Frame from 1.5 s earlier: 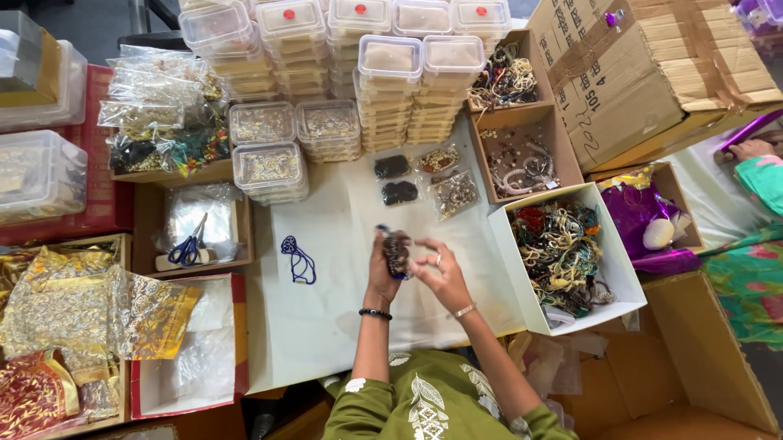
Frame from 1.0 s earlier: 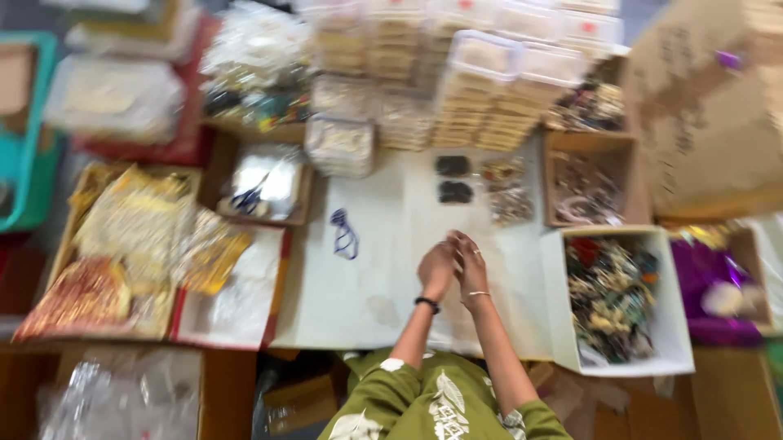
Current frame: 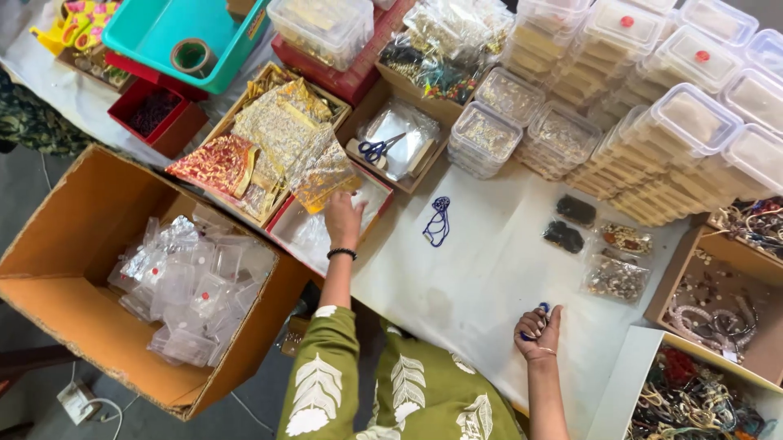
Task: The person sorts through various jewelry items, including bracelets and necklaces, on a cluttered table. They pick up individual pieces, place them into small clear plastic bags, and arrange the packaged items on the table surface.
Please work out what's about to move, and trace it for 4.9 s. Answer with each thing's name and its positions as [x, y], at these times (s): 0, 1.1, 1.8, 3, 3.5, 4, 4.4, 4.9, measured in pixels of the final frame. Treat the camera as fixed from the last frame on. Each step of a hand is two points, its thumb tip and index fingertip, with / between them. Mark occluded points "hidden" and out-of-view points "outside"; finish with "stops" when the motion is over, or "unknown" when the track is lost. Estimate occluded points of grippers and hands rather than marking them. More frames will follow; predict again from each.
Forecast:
dark multicolored bead necklace with blue ends: [536, 320] [541, 289] [570, 307] [580, 315] [576, 305] [576, 304] [575, 302] [562, 297]
small clear plastic bag: hidden [515, 249] [531, 262] [549, 265] [559, 273] [558, 268] [550, 271] [531, 277]
left hand: [364, 201]/[351, 195] [494, 240]/[511, 244] [505, 242]/[505, 233] [505, 269]/[523, 241] [511, 252]/[518, 235] [552, 276]/[542, 271] [531, 275]/[525, 270] [533, 282]/[531, 273]
right hand: [564, 303]/[545, 316] [536, 280]/[543, 290] [547, 293]/[565, 308] [559, 300]/[576, 315] [544, 291]/[562, 304] [544, 287]/[560, 294] [552, 288]/[567, 295] [537, 281]/[555, 296]

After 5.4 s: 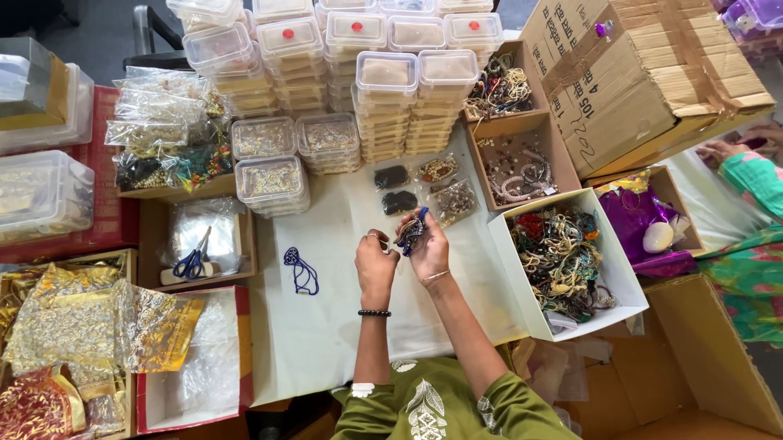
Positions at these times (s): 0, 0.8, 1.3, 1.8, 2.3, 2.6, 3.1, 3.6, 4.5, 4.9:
dark multicolored bead necklace with blue ends: [411, 230] [410, 235] [403, 240] [400, 238] [404, 260] [399, 267] [398, 262] [391, 257] [398, 265] [397, 283]
small clear plastic bag: [391, 246] [402, 238] [401, 239] [399, 235] [404, 255] [399, 261] [397, 256] [394, 260] [399, 266] [397, 283]
left hand: [391, 251]/[383, 240] [391, 235]/[387, 233] [390, 233]/[388, 231] [396, 226]/[395, 223] [397, 246]/[400, 241] [393, 258]/[392, 249] [377, 256]/[379, 250] [381, 287]/[384, 280] [384, 270]/[372, 274] [376, 288]/[371, 294]
right hand: [430, 213]/[418, 212] [444, 213]/[428, 218] [434, 214]/[417, 214] [407, 233]/[416, 219] [410, 252]/[416, 224] [409, 265]/[412, 255] [412, 241]/[412, 240] [418, 280]/[408, 271] [410, 270]/[419, 264] [410, 290]/[406, 280]

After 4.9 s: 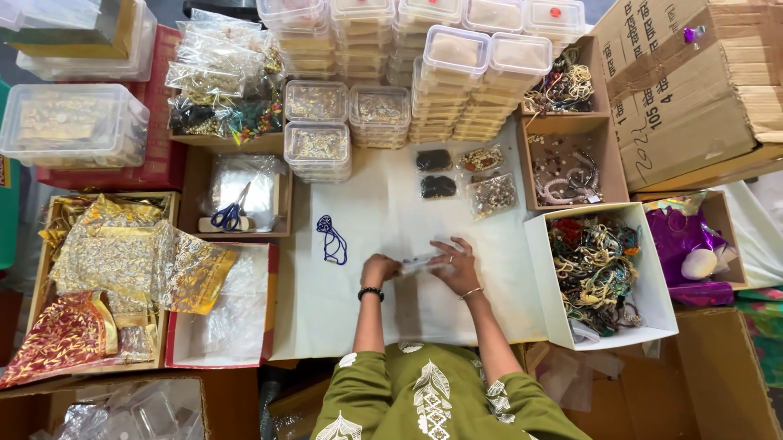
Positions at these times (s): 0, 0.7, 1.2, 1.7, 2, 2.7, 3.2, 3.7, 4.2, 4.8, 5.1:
dark multicolored bead necklace with blue ends: [418, 264] [447, 187] stops
small clear plastic bag: [418, 264] [450, 188] stops
blue bead necklace: [332, 240] [356, 242] [431, 256] [423, 248] [430, 252] [444, 258] [449, 260] [405, 233] [425, 238] [435, 241] [440, 242]
small clear plastic bag: hidden hidden hidden hidden hidden hidden [200, 317] [377, 232] [394, 222] [409, 226] [421, 240]
left hand: [398, 266]/[393, 271] [371, 250]/[369, 244] [394, 226]/[397, 224] [409, 226]/[417, 226] [421, 234]/[435, 240] [213, 319]/[190, 328] [199, 314]/[194, 320] [377, 233]/[370, 229] [402, 238]/[398, 234] [418, 243]/[414, 241] [425, 267]/[421, 249]
right hand: [433, 274]/[431, 264] [444, 238]/[439, 233] [434, 236]/[423, 234] [448, 224]/[432, 225] [430, 239]/[421, 237] [444, 235]/[448, 251] [453, 234]/[448, 242] [380, 226]/[389, 221] [407, 230]/[410, 227] [418, 232]/[420, 232] [421, 240]/[431, 241]

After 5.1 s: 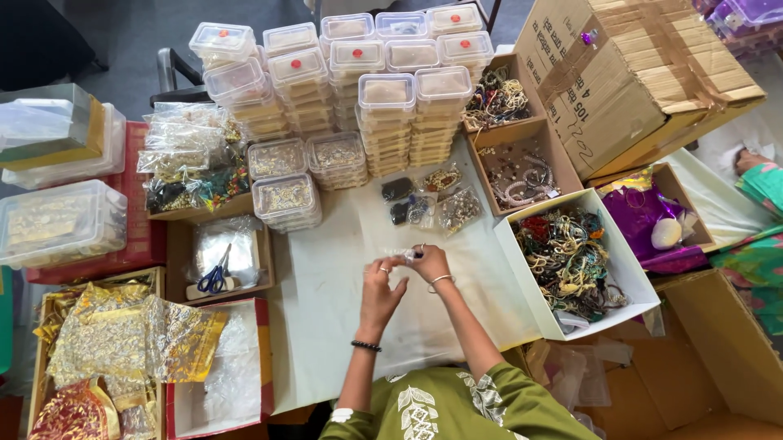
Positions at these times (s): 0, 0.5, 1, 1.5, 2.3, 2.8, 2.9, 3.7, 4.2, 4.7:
blue bead necklace: [417, 254] [407, 263] [412, 242] [391, 263] [476, 204] [394, 270] [433, 254] [396, 280] [401, 293] [402, 209]
small clear plastic bag: [399, 255] [396, 268] [392, 267] [390, 265] [472, 209] [396, 266] [439, 253] [396, 278] [401, 292] [403, 208]
left hand: [404, 277]/[396, 261] [407, 292]/[397, 259] [408, 276]/[389, 252] [407, 274]/[384, 252] [378, 271]/[362, 259] [354, 267]/[382, 258] [350, 269]/[378, 258] [383, 272]/[389, 272] [390, 284]/[398, 280] [384, 291]/[393, 288]
right hand: [402, 257]/[412, 257] [397, 269]/[402, 264] [415, 218]/[406, 212] [415, 223]/[393, 218] [445, 223]/[439, 216] [413, 269]/[408, 251] [447, 253]/[436, 234] [405, 270]/[402, 263] [416, 287]/[408, 279] [418, 207]/[418, 201]

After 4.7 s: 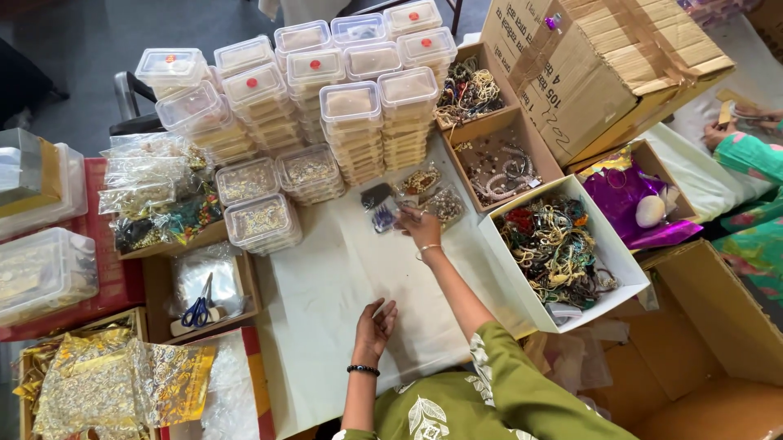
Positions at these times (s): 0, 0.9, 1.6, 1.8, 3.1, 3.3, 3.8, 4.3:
red tasseled cord necklace: hidden hidden [526, 186] [444, 223] [373, 298] [392, 285] [384, 291] [391, 299]
left hand: [374, 303]/[384, 298] [359, 314]/[368, 308] [370, 287]/[382, 280] [406, 262]/[404, 241] [372, 284]/[390, 279] [393, 295]/[401, 292] [383, 306]/[383, 304] [383, 303]/[384, 297]
right hand: [399, 215]/[399, 209] [527, 210]/[526, 212] [544, 164]/[551, 160] [461, 207]/[465, 201] [390, 282]/[386, 274] [402, 275]/[398, 275] [388, 310]/[371, 291] [394, 304]/[397, 296]

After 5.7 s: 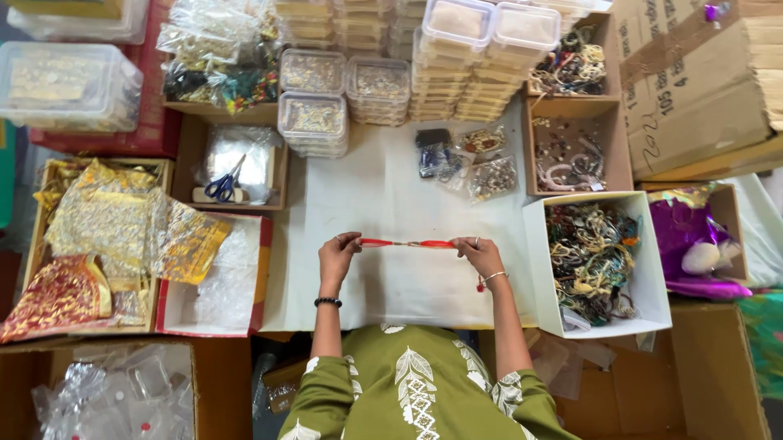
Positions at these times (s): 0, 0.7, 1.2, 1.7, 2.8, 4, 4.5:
red tasseled cord necklace: [410, 243] [360, 233] [370, 215] [390, 206] [395, 233] [378, 221] hidden
left hand: [359, 239]/[359, 235] [350, 222]/[375, 231] [361, 196]/[379, 217] [376, 187]/[403, 197] [383, 191]/[414, 207] [359, 192]/[368, 208] [381, 205]/[380, 212]
right hand: [454, 242]/[453, 247] [374, 228]/[368, 218] [374, 194]/[368, 188] [389, 144]/[383, 134] [398, 215]/[394, 211] [390, 215]/[387, 206] [389, 211]/[368, 207]

